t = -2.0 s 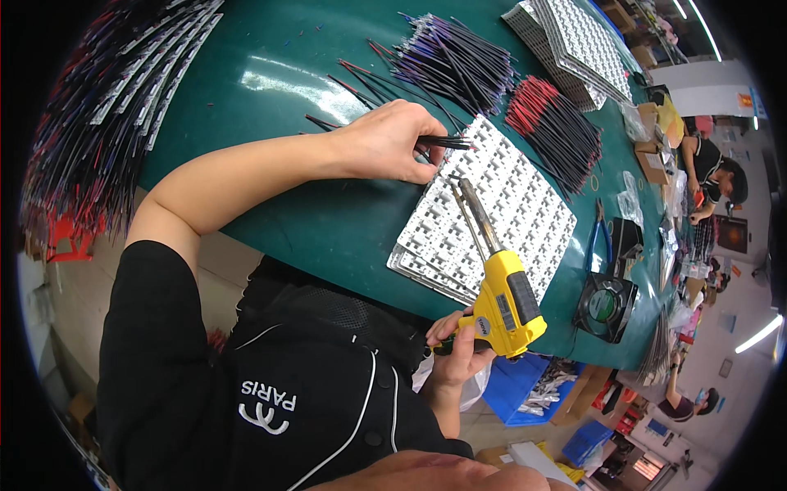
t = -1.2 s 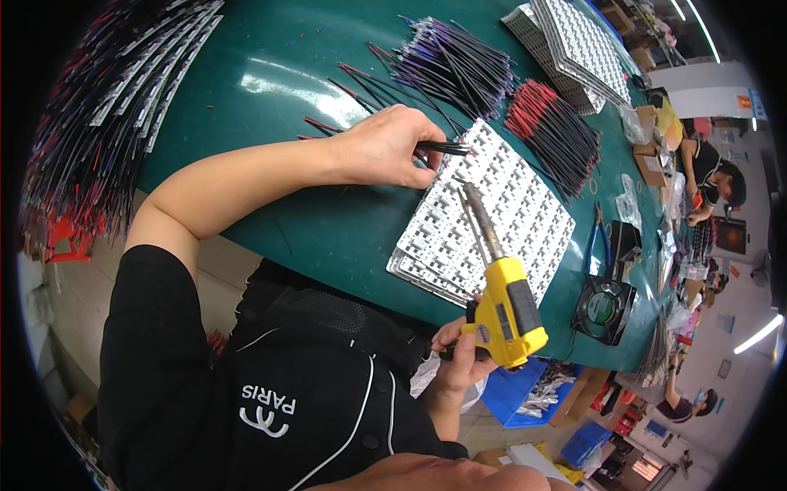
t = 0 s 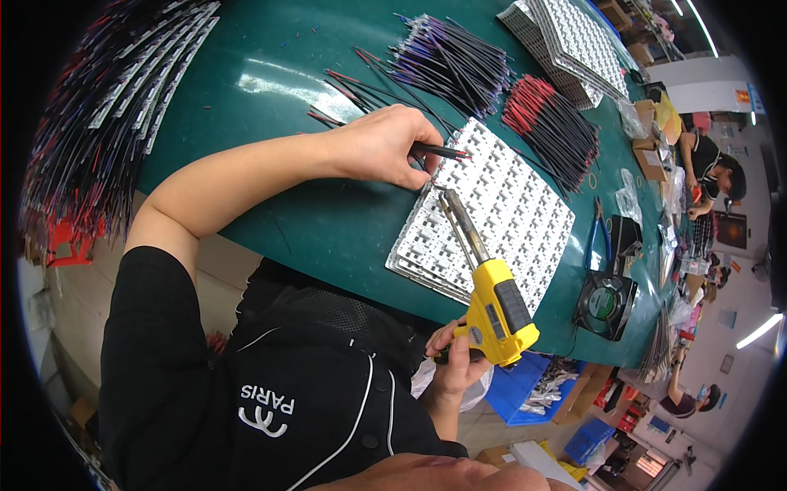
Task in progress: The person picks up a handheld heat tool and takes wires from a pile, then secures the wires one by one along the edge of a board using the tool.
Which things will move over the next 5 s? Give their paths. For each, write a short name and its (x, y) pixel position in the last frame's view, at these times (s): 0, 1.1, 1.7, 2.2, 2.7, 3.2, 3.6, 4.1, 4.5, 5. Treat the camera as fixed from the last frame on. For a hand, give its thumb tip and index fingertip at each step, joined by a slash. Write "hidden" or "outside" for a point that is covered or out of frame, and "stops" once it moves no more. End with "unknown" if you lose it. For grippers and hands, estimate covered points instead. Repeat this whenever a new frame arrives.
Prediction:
yellow soldering gun: (497, 307) (510, 332) (492, 323) (500, 328) (497, 332) (536, 327) (527, 320) (492, 336) (486, 336) (501, 346)
bunch of black wires with red tips: (396, 142) (387, 152) (387, 159) (385, 157) (387, 160) (385, 161) stops
left hand: (423, 177)/(420, 166) (417, 189)/(418, 178) (417, 192)/(416, 183) (418, 192)/(416, 182) (416, 198)/(415, 189) (417, 197)/(415, 186) (414, 202)/(414, 193) (413, 201)/(415, 192) (414, 201)/(414, 193) (424, 192)/(417, 190)
right hand: (462, 335)/(466, 315) (475, 359)/(479, 320) (458, 349)/(459, 328) (461, 350)/(474, 315) (461, 359)/(464, 336) (495, 340)/(498, 306) (490, 333)/(491, 305) (457, 362)/(451, 345) (451, 362)/(447, 345) (462, 368)/(471, 330)

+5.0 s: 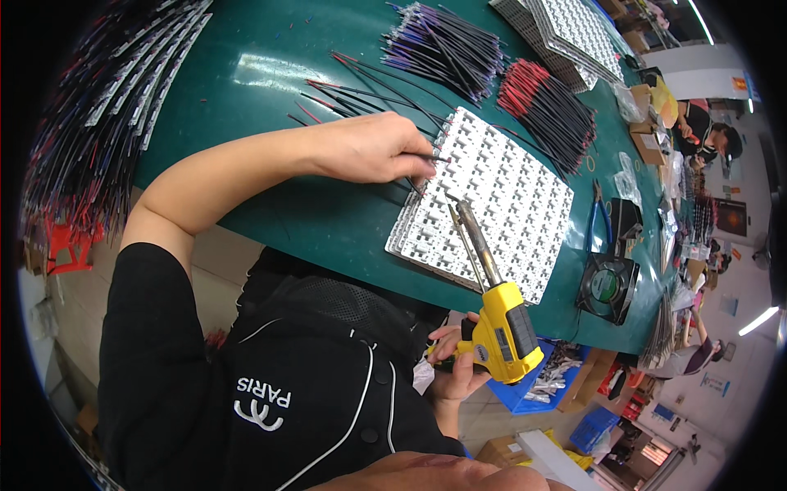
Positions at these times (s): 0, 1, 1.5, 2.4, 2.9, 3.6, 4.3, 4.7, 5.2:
yellow soldering gun: (504, 328) (488, 336) (492, 336) (485, 330) (495, 337) (486, 332) (495, 338) (493, 340) (486, 336)
bunch of black wires with red tips: (375, 147) (362, 176) (355, 177) (356, 179) (357, 179) (357, 180) (359, 185) stops
left hand: (420, 173)/(413, 172) (409, 205)/(409, 193) (401, 206)/(409, 192) unknown
right hand: (465, 351)/(472, 313) (453, 362)/(457, 328) (455, 360)/(458, 330) (444, 358)/(463, 323) (460, 362)/(468, 324) (451, 360)/(457, 335) (460, 363)/(464, 333) (458, 365)/(463, 334) (451, 362)/(456, 337)

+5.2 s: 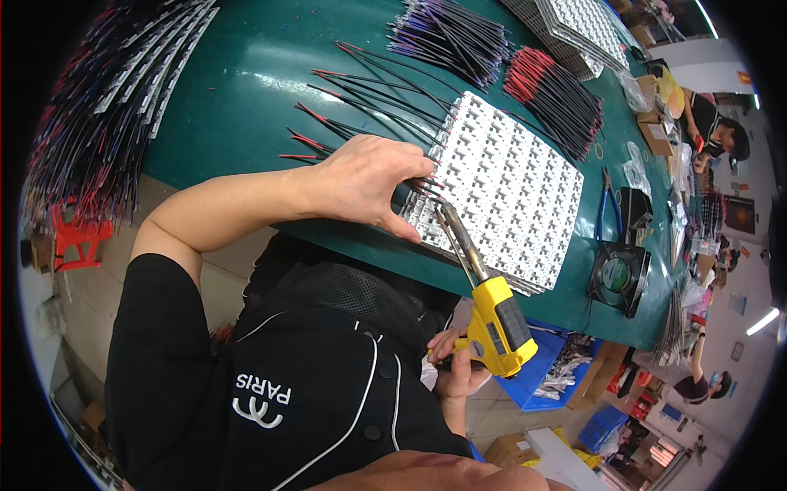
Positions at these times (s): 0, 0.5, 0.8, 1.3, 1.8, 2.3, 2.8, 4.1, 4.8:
yellow soldering gun: (497, 323) (504, 327) (513, 328) (517, 330) (521, 329) (509, 340) (496, 337) (496, 336) (508, 344)
left hand: (411, 234)/(414, 178) (409, 235)/(418, 177) (423, 196)/(422, 174) (410, 196)/(416, 181) (411, 188)/(423, 177) (410, 207)/(417, 194) (411, 207)/(409, 192) stops
right hand: (460, 350)/(466, 325) (463, 354)/(474, 315) (473, 352)/(479, 316) (478, 353)/(483, 317) (482, 351)/(489, 316) (474, 363)/(480, 327) (461, 364)/(461, 343) (459, 363)/(459, 344) (466, 370)/(478, 325)

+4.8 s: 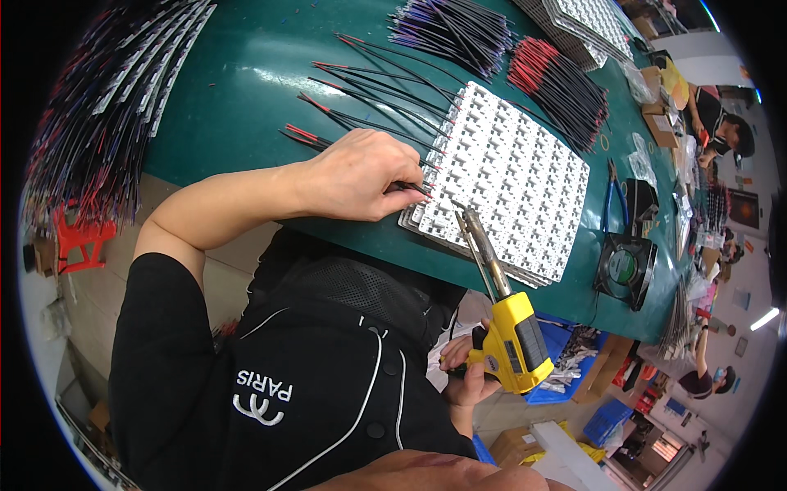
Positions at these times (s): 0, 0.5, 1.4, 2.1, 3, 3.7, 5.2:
yellow soldering gun: (515, 338) (514, 337) (502, 322) (512, 327) (510, 337) (496, 332) (500, 336)
left hand: (411, 199)/(411, 188) (413, 228)/(408, 189) (417, 186)/(420, 176) (416, 188)/(419, 178) (407, 200)/(422, 191) stops
right hand: (473, 364)/(484, 318) (474, 365)/(483, 321) (465, 351)/(464, 330) (472, 354)/(481, 313) (471, 363)/(481, 321) (462, 361)/(461, 341) (464, 366)/(464, 344)

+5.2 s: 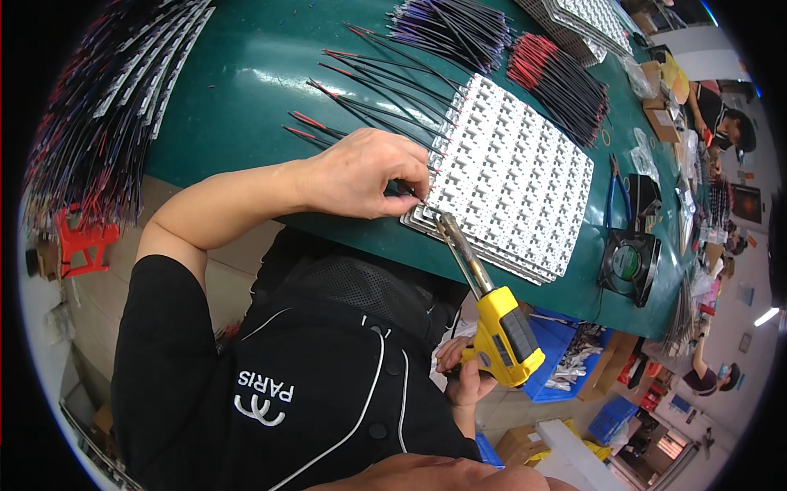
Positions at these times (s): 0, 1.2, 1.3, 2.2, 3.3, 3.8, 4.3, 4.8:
yellow soldering gun: (504, 333) (517, 328) (513, 325) (518, 320) (535, 327) (539, 328) (566, 325) (614, 303)
bunch of black wires with red tips: (358, 162) (355, 161) (355, 161) (350, 170) (377, 173) (377, 173) (377, 173) hidden
left hand: (410, 202)/(416, 193) (414, 188)/(424, 175) (414, 188)/(422, 176) (412, 192)/(416, 183) outside unknown
right hand: (469, 363)/(468, 341) (477, 357)/(481, 319) (477, 352)/(479, 322) (479, 344)/(484, 310) (500, 349)/(504, 311) (505, 350)/(508, 311) (535, 343)/(538, 304) (596, 312)/(599, 283)

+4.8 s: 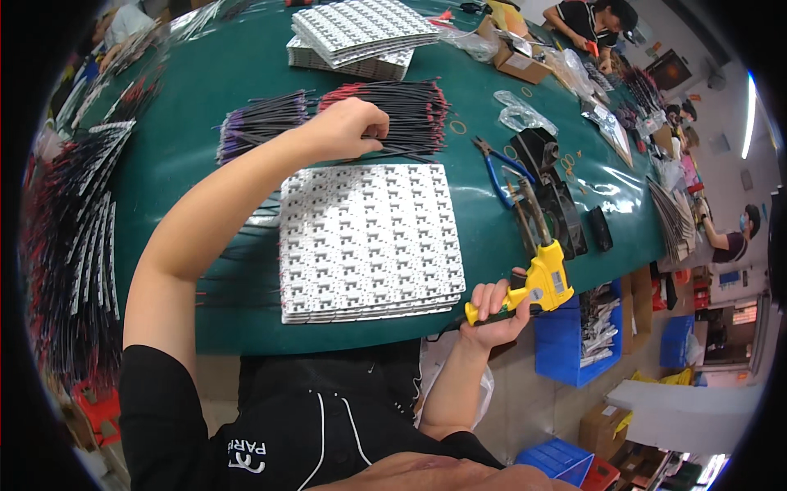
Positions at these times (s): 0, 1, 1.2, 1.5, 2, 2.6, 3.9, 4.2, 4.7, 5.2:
yellow soldering gun: (546, 277) (536, 270) (536, 269) (536, 268) (537, 269) (536, 267) (524, 217) (465, 183) (417, 222) (416, 223)
bunch of black wires with red tips: hidden (375, 107) (372, 88) (368, 91) (358, 82) (349, 92) (240, 182) (255, 169) (256, 184) (249, 179)
left hand: (376, 149)/(376, 135) (387, 114)/(388, 105) (390, 84)/(398, 73) (388, 85)/(391, 82) (382, 56)/(379, 57) (369, 55)/(382, 58) (281, 174)/(281, 161) (302, 159)/(302, 151) (298, 180)/(295, 171) (292, 174)/(290, 162)
right hand: (531, 298)/(517, 269) (518, 295)/(503, 266) (519, 294)/(504, 266) (518, 293)/(504, 264) (518, 292)/(505, 265) (520, 289)/(507, 261) (512, 260)/(488, 225) (452, 227)/(437, 202) (397, 267)/(398, 241) (396, 265)/(394, 239)

